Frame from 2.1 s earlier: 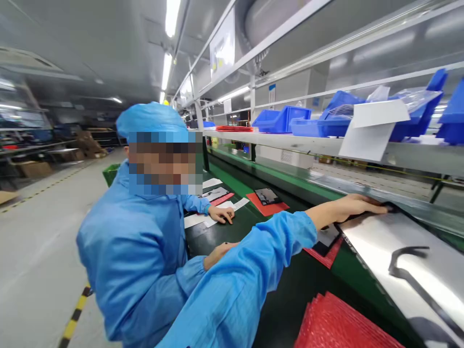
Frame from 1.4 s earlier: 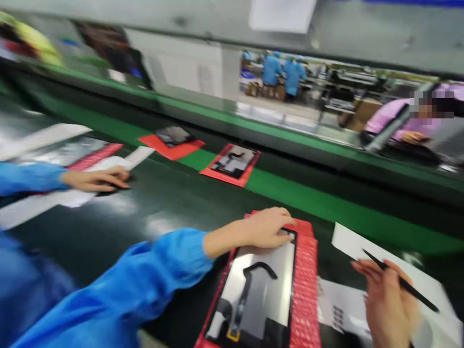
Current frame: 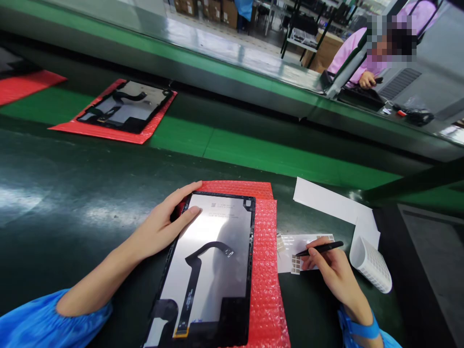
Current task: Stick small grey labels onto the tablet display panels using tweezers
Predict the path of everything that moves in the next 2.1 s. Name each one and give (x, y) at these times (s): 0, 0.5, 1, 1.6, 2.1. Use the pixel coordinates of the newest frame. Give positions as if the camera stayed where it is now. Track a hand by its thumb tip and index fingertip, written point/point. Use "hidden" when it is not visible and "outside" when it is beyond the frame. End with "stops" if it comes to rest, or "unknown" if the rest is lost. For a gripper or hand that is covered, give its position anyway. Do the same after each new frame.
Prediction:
tablet display panel with flex cable: (207, 268) (212, 251) stops
black tweezers: (320, 248) (318, 248) (319, 248) (320, 246) (347, 243)
left hand: (199, 206)/(198, 183) outside/(295, 280) outside/(291, 275) outside/(292, 276) (307, 329)/(292, 267)
right hand: (308, 248)/(307, 250) (308, 248)/(306, 249) (308, 248)/(304, 252) (311, 245)/(307, 248) (339, 240)/(334, 244)

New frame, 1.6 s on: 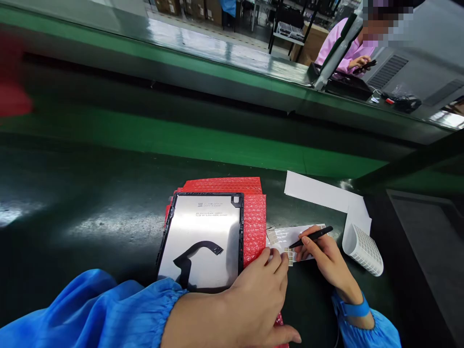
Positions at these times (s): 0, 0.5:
black tweezers: (311, 237) (338, 232)
left hand: (303, 339)/(286, 269) (301, 319)/(286, 260)
right hand: (302, 236)/(300, 240) (329, 230)/(326, 234)

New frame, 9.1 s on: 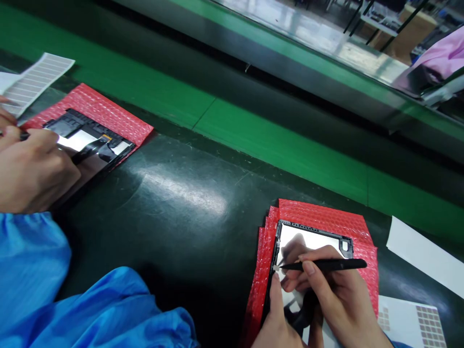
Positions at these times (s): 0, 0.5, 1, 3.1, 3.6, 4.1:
tablet display panel with flex cable: (308, 285) (308, 285) (308, 285) (325, 228) (345, 177) (360, 138)
black tweezers: (323, 265) (321, 260) (383, 274) (450, 330) (455, 323) (459, 316)
red bubble wrap sleeve: (319, 288) (319, 288) (319, 288) (329, 238) (347, 188) (361, 147)
right hand: (304, 265)/(298, 265) (301, 263)/(295, 262) (377, 270)/(354, 265) (434, 316)/(427, 295) unknown

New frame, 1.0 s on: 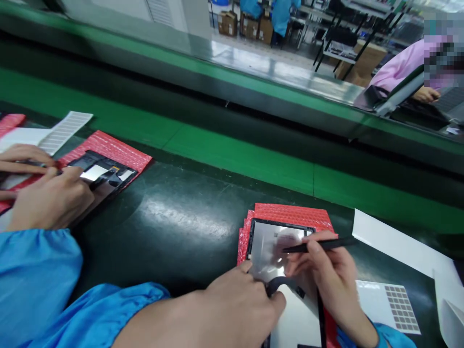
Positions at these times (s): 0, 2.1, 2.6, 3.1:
tablet display panel with flex cable: (284, 285) (280, 219) (297, 179) (309, 149)
black tweezers: (319, 246) (397, 296) (397, 288) (397, 279)
red bubble wrap sleeve: (294, 285) (293, 229) (304, 188) (313, 156)
left hand: outside/(277, 309) (303, 169)/(283, 157) unknown
right hand: (311, 241)/(304, 244) (382, 285)/(376, 269) unknown

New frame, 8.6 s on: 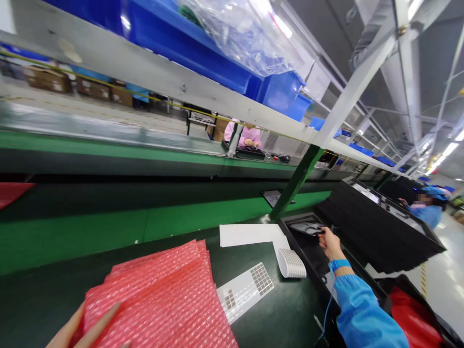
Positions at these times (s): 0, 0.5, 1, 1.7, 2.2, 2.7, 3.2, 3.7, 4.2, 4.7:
black tweezers: hidden hidden hidden (270, 256) (270, 258) (270, 255) (234, 263) (221, 267) (222, 268) (225, 264)
tablet display panel with flex cable: (306, 228) (249, 281) (158, 346) outside stops

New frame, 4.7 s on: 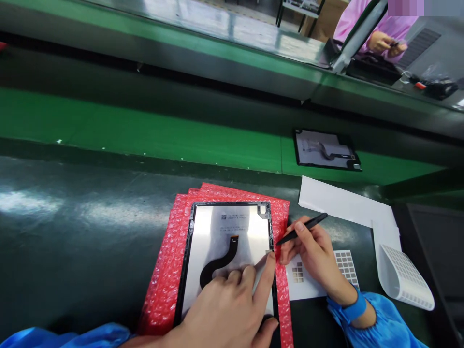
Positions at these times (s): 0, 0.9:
black tweezers: (302, 229) (326, 262)
left hand: (259, 314)/(269, 261) outside/(298, 278)
right hand: (297, 224)/(291, 234) (310, 261)/(305, 267)

